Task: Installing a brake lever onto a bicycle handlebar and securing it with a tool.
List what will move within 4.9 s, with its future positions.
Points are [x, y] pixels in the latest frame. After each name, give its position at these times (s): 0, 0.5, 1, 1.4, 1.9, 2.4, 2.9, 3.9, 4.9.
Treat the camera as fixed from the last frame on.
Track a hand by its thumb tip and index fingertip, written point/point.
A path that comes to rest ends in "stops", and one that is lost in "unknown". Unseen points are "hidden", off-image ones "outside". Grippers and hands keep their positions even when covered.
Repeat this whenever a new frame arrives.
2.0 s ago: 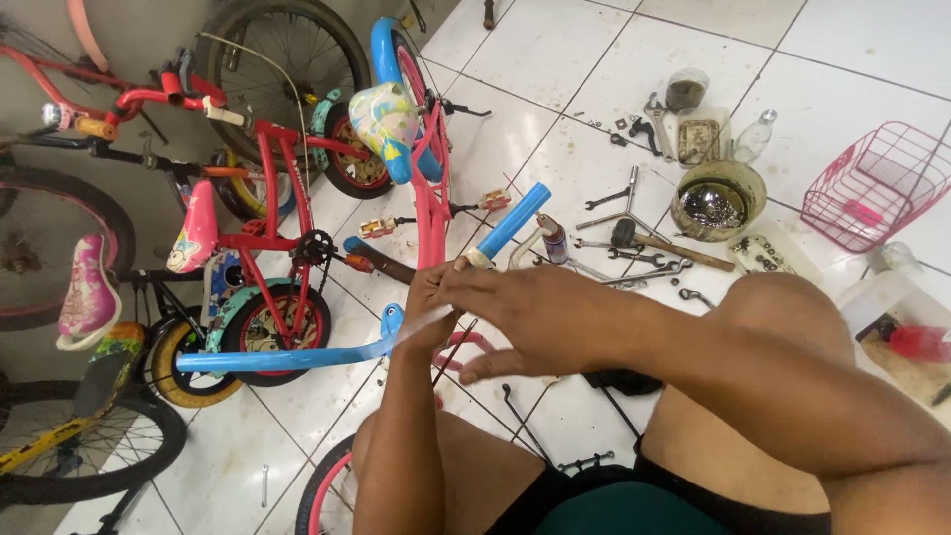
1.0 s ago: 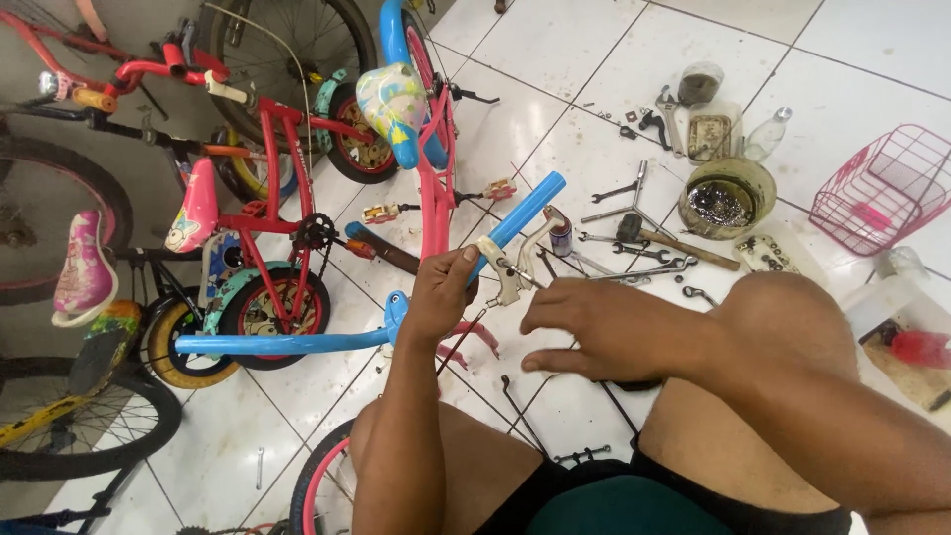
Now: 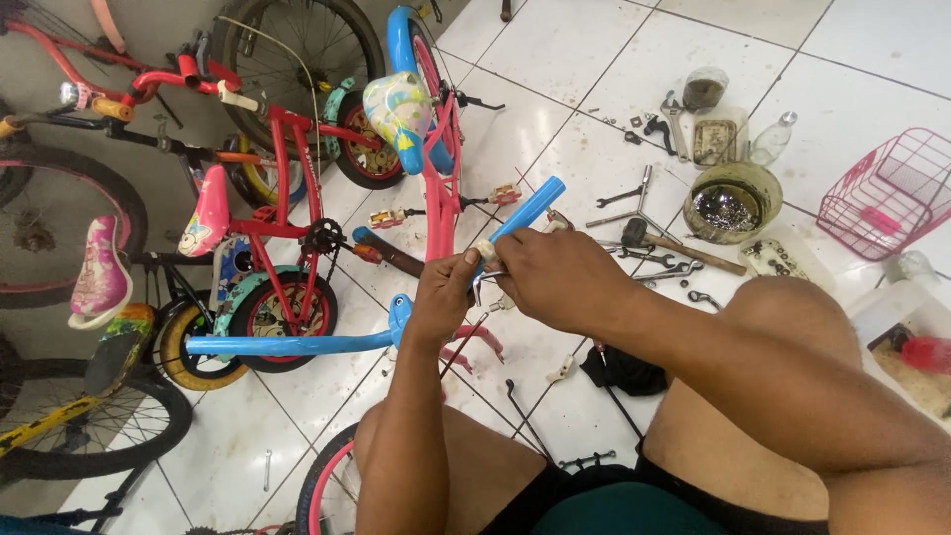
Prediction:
white brake lever: [489, 256] [504, 268] [510, 275] [500, 270] [532, 247] [581, 232] [615, 301] [604, 212] [488, 355]
L-shaped metal wrench: [559, 217] [544, 212] [542, 297] [534, 263] [574, 281] [629, 252] [657, 275] [628, 272] [513, 339]
blue handlebar: [401, 320] [397, 322] [399, 319] [394, 320] [394, 321] [376, 325] [386, 334] [378, 307] [378, 307]
brown brake cable: [461, 345] [461, 345] [467, 338] [457, 338] [471, 323] [500, 300] [503, 342] [504, 284] [402, 389]
left hand: [472, 245]/[479, 288] [468, 246]/[487, 274] [475, 255]/[482, 282] [468, 253]/[478, 278] [483, 258]/[490, 259] [449, 258]/[462, 259] [439, 300]/[430, 278] [458, 317]/[464, 310] [486, 388]/[489, 384]
right hand: [504, 272]/[519, 264] [522, 267]/[539, 250] [485, 267]/[502, 298] [494, 277]/[518, 294] [531, 231]/[555, 261] [577, 220]/[605, 250] [611, 304]/[619, 312] [611, 208]/[604, 218] [491, 345]/[513, 358]

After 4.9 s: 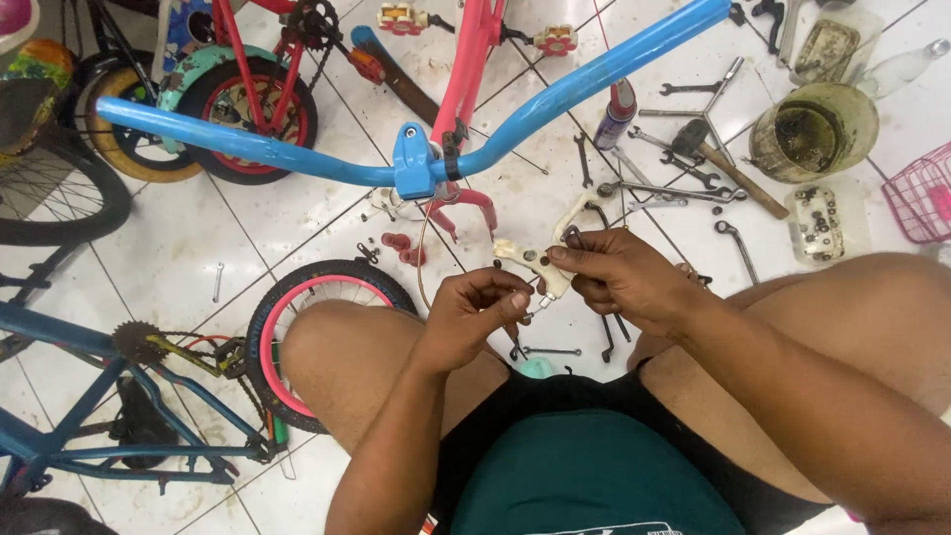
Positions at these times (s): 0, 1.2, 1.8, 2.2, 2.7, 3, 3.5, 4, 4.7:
L-shaped metal wrench: [582, 253] [576, 240] [573, 231] [569, 237] [574, 236] [575, 236] [568, 240] stops
left hand: [525, 298]/[526, 291] [547, 289]/[550, 289] [543, 287]/[539, 277] [533, 287]/[544, 307] [538, 299]/[550, 300] [539, 302]/[547, 296] [553, 297]/[545, 279] [548, 299]/[546, 285] [552, 304]/[546, 291]
right hand: [550, 253]/[576, 277] [565, 250]/[572, 274] [564, 245]/[569, 273] [562, 251]/[569, 280] [567, 254]/[573, 281] [567, 256]/[574, 281] [565, 259]/[570, 286] [566, 259]/[571, 286] [573, 265]/[568, 287]

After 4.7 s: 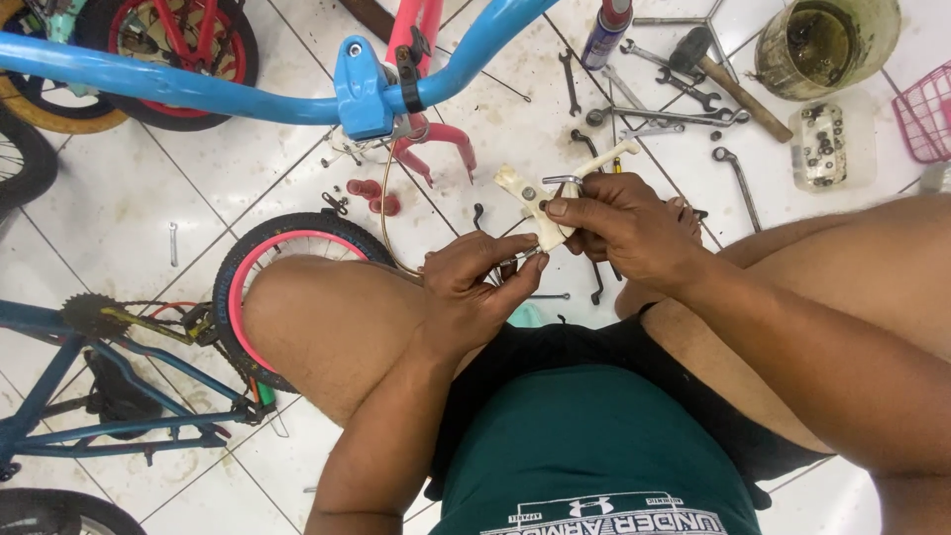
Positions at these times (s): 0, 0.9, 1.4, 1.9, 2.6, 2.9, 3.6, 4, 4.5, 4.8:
white brake lever: [544, 211] [542, 207] [547, 204] [548, 210] [542, 215] [540, 230] stops
L-shaped metal wrench: [562, 180] [559, 183] [565, 174] [563, 181] [569, 215] [572, 232] [556, 238] stops
left hand: [542, 255]/[534, 240] [536, 246]/[520, 230] [533, 245]/[535, 230] [546, 246]/[538, 236] [527, 257]/[525, 273] [529, 267]/[520, 287] [534, 256]/[521, 245] [538, 250]/[514, 269] [539, 252]/[510, 256] [536, 247]/[514, 232]
right hand: [564, 205]/[560, 231] [548, 201]/[569, 247] [556, 196]/[575, 231] [552, 197]/[564, 227] [550, 196]/[599, 247] [563, 256]/[545, 217] [581, 238]/[551, 219] [572, 240]/[540, 223] [573, 243]/[537, 218] [569, 238]/[538, 214]

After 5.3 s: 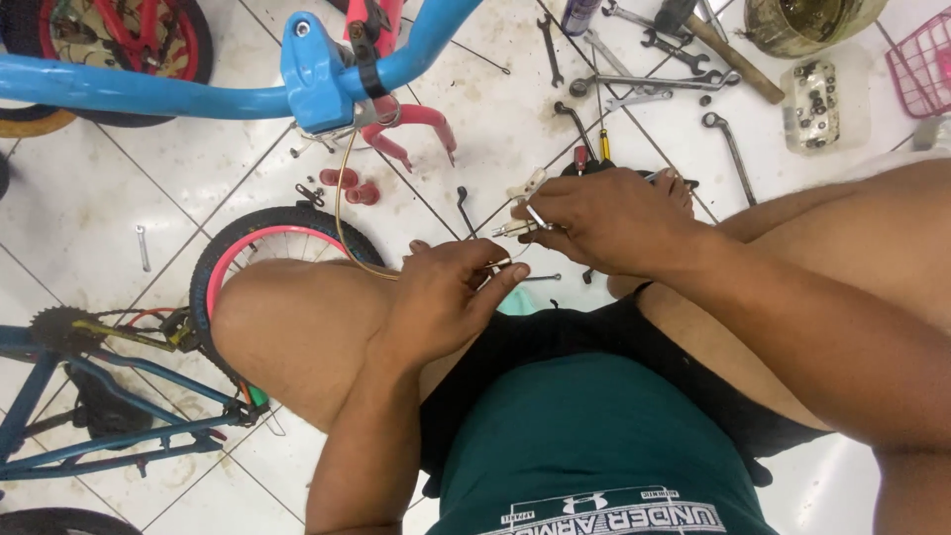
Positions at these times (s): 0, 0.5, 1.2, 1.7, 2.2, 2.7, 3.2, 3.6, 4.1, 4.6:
white brake lever: [529, 208] [529, 221] [527, 196] [537, 222] [501, 192] [489, 164] [461, 206] [475, 197] [473, 219] [463, 208]
L-shaped metal wrench: [538, 218] [554, 198] [550, 184] [535, 209] [517, 238] [569, 219] [536, 255] [544, 229] [538, 262] [600, 155]
brown brake cable: [339, 223] [339, 220] [360, 218] [349, 219] [374, 216] [391, 220] [396, 176] [392, 186] [391, 183] [501, 235]
left hand: [521, 270]/[507, 269] [502, 226]/[502, 217] [529, 231]/[530, 230] [508, 206]/[516, 220] [494, 180]/[508, 151] [476, 182]/[460, 126] [463, 221]/[463, 150] [473, 216]/[478, 173] [467, 222]/[478, 224] [479, 221]/[468, 201]
right hand: [539, 234]/[551, 230] [556, 234]/[544, 223] [547, 207]/[544, 197] [555, 219]/[558, 217] [536, 208]/[506, 206] [520, 222]/[497, 228] [512, 228]/[507, 233] [529, 202]/[519, 217] [539, 228]/[529, 244] [567, 137]/[554, 159]

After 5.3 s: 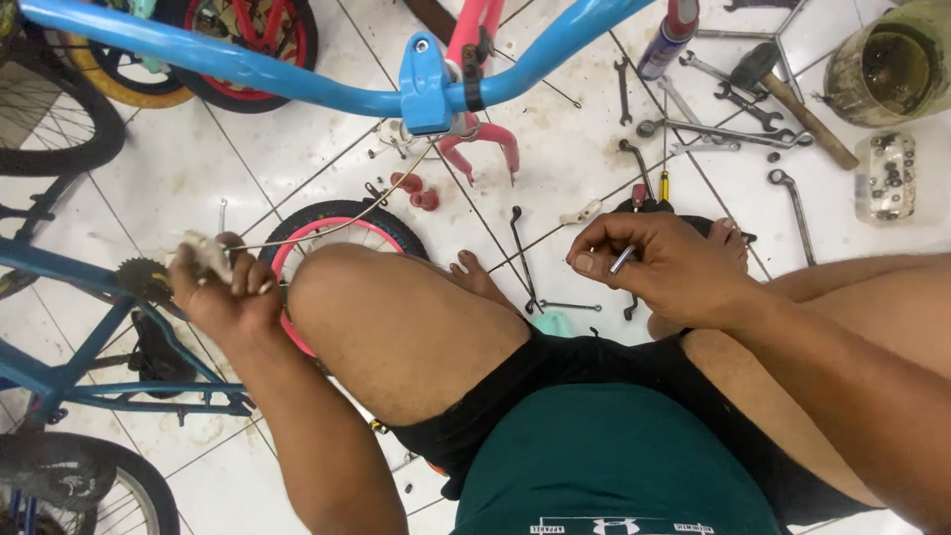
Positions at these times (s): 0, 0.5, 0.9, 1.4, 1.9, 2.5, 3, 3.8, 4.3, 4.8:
white brake lever: [208, 257] [237, 292] [442, 258] [551, 222] [549, 222] [546, 224] [547, 247] [561, 223] [475, 209] [452, 175]
L-shaped metal wrench: [623, 260] [599, 259] [592, 271] [619, 227] [615, 224] [648, 224] [638, 224] [627, 224] hidden hidden
brown brake cable: [342, 223] [402, 205] [415, 199] stops
left hand: [183, 252]/[198, 241] [272, 296]/[266, 307] [464, 275]/[444, 248] [537, 225]/[542, 196] [551, 228]/[542, 191] [514, 203]/[539, 175] [523, 219]/[549, 199] [566, 217]/[535, 182] [613, 208]/[598, 188] [665, 215]/[646, 221]
right hand: [581, 267]/[575, 268] [570, 265]/[568, 268] [568, 269]/[560, 233] [597, 234]/[584, 237] [591, 233]/[585, 242] [612, 235]/[584, 222] [592, 264]/[602, 266] [593, 236]/[586, 228] [506, 219]/[507, 216] [466, 202]/[468, 195]

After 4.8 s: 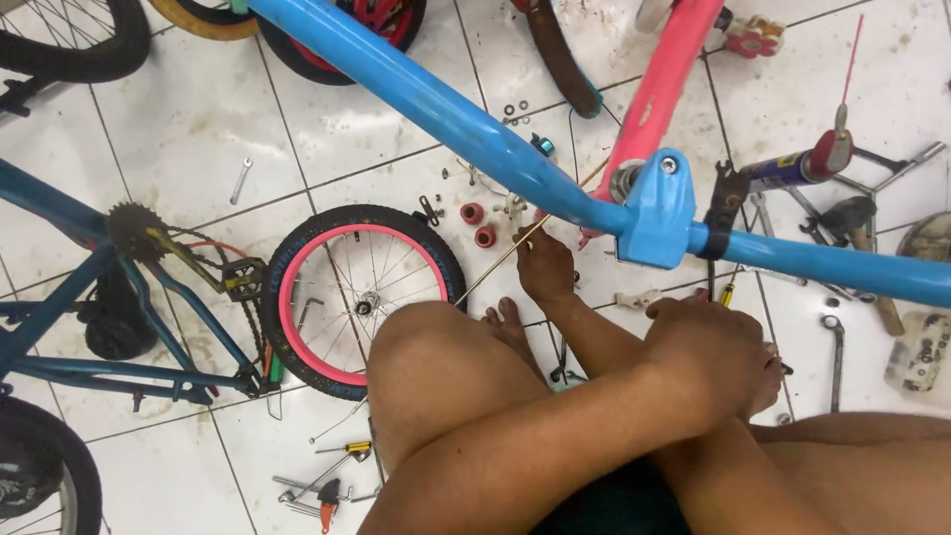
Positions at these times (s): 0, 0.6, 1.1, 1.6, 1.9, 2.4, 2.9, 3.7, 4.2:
L-shaped metal wrench: hidden hidden [843, 264] outside outside outside outside [777, 313] [706, 317]
blue handlebar: [657, 215] [657, 215] [637, 234] [634, 230] [631, 234] [605, 234] [619, 219] [574, 176] [567, 186]
black clamp bracket: [722, 213] [722, 213] [722, 213] [722, 213] [722, 213] [685, 221] [667, 231] [655, 251] [654, 252]
left hand: [765, 366]/[729, 353] [732, 364]/[719, 347] [759, 300]/[779, 279] [677, 251]/[683, 185] [671, 261]/[688, 196] [635, 281]/[615, 224] [653, 259]/[651, 226] [643, 248]/[658, 229] [661, 256]/[668, 247]
right hand: [519, 243]/[522, 237] [522, 288]/[523, 283] [802, 273]/[786, 260] outside outside outside outside [760, 267]/[758, 248] [640, 290]/[645, 293]

